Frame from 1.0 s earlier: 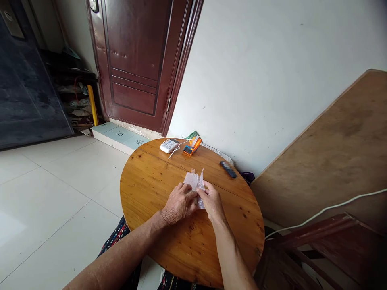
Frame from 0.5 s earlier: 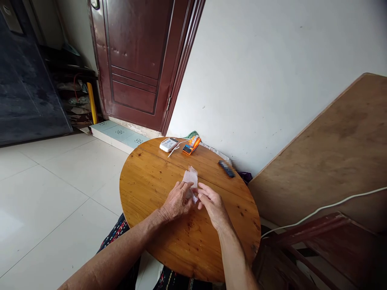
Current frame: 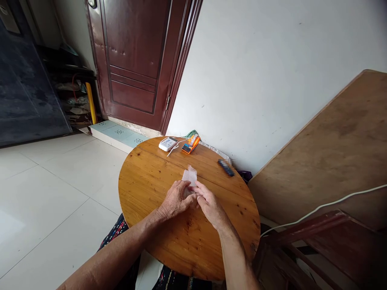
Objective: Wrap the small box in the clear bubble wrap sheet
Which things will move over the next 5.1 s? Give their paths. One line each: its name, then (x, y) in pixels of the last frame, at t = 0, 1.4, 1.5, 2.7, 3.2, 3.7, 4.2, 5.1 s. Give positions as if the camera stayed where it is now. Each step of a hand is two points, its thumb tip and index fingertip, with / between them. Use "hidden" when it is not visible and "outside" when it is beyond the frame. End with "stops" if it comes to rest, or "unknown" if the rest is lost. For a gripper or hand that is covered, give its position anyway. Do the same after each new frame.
clear bubble wrap sheet: (190, 180) (189, 179) (189, 179) (192, 187) (189, 186) (189, 190) (189, 196) (188, 199)
left hand: (193, 195)/(191, 185) (187, 202)/(197, 190) (187, 201)/(197, 191) (185, 200)/(191, 191) (185, 198)/(192, 192) (183, 197)/(183, 180) (183, 204)/(189, 186) (191, 193)/(187, 197)
right hand: (195, 196)/(192, 180) (195, 186)/(191, 180) (196, 184)/(192, 179) (193, 185)/(192, 184) (191, 183)/(190, 186) (192, 193)/(188, 192) (192, 200)/(186, 197) (189, 203)/(190, 186)

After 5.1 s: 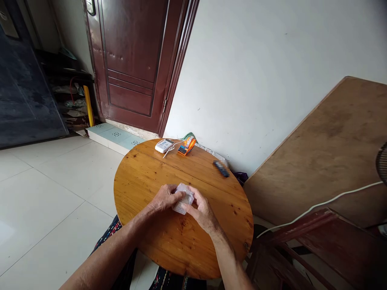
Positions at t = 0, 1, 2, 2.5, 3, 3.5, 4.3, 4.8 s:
left hand: (185, 193)/(182, 197) (184, 195)/(186, 193) (187, 189)/(183, 191) (186, 193)/(186, 192) (185, 193)/(185, 191) (184, 189)/(183, 189) (184, 188)/(182, 189) (182, 185)/(180, 188)
right hand: (183, 203)/(184, 186) (188, 180)/(187, 186) (188, 185)/(185, 187) (191, 184)/(188, 188) (190, 184)/(188, 187) (188, 187)/(185, 188) (187, 188)/(183, 188) (185, 190)/(180, 188)

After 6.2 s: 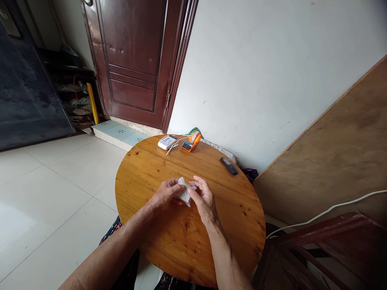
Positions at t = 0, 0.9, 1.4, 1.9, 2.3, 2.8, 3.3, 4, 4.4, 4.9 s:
left hand: (187, 186)/(186, 185) (185, 194)/(182, 178) (184, 193)/(183, 186) (184, 193)/(184, 185) (183, 193)/(184, 185) (183, 191)/(183, 183) (178, 189)/(181, 185) stops
right hand: (189, 188)/(193, 177) (189, 189)/(190, 182) (188, 189)/(187, 188) (189, 189)/(187, 188) (188, 189)/(187, 185) (190, 186)/(189, 185) (187, 194)/(185, 186) (188, 188)/(185, 184) (189, 188)/(187, 192) (189, 185)/(188, 189)

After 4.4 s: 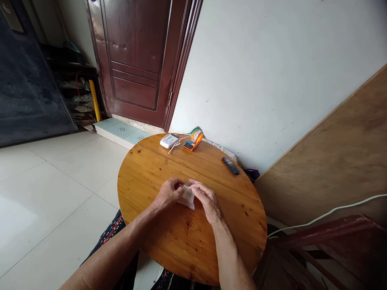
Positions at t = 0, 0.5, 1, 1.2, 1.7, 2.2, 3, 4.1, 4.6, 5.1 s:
clear bubble wrap sheet: (187, 197) (187, 197) (187, 197) (187, 198) (187, 198) (188, 197) (190, 198) (193, 199) (190, 198) (195, 198)
left hand: (182, 189)/(184, 186) (181, 189)/(184, 184) (182, 192)/(185, 185) (182, 192)/(185, 186) (183, 192)/(186, 186) (183, 193)/(185, 186) (185, 196)/(187, 186) (185, 198)/(190, 191) (182, 194)/(186, 189) (191, 198)/(189, 188)
right hand: (192, 187)/(189, 191) (192, 185)/(190, 188) (192, 184)/(189, 184) (192, 185)/(190, 182) (190, 186)/(189, 184) (192, 186)/(191, 183) (199, 184)/(198, 183) (215, 181)/(214, 181) (202, 190)/(209, 177) (208, 182)/(213, 176)

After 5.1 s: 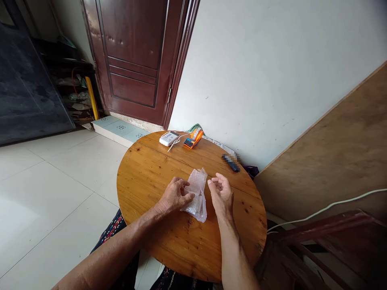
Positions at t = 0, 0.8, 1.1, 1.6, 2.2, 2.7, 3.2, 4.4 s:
clear bubble wrap sheet: (197, 196) (197, 196) (200, 196) (198, 195) (197, 199) (194, 214) (196, 215) (197, 197)
small box: hidden (195, 202) (195, 202) (195, 202) (195, 202) (193, 203) (210, 201) (239, 207)
left hand: (192, 196)/(190, 186) (176, 186)/(180, 179) (190, 189)/(191, 190) (182, 190)/(187, 185) (184, 185)/(187, 184) (182, 195)/(185, 192) (183, 204)/(187, 196) unknown
right hand: (209, 180)/(214, 174) (213, 191)/(213, 183) (213, 191)/(207, 191) (208, 185)/(204, 186) (205, 216)/(200, 220) (200, 213)/(199, 216) (209, 206)/(212, 196) (214, 205)/(218, 194)

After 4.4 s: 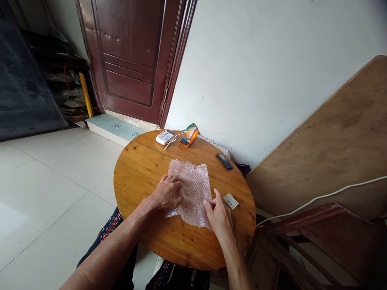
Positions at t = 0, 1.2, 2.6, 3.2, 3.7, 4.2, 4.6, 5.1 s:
small box: (230, 201) (230, 201) (189, 189) stops
right hand: (208, 201)/(212, 190) (210, 202)/(209, 193) (189, 196)/(191, 178) (190, 195)/(189, 181) (189, 196)/(189, 180) (200, 185)/(197, 177) (192, 193)/(193, 179) (191, 192)/(191, 181)

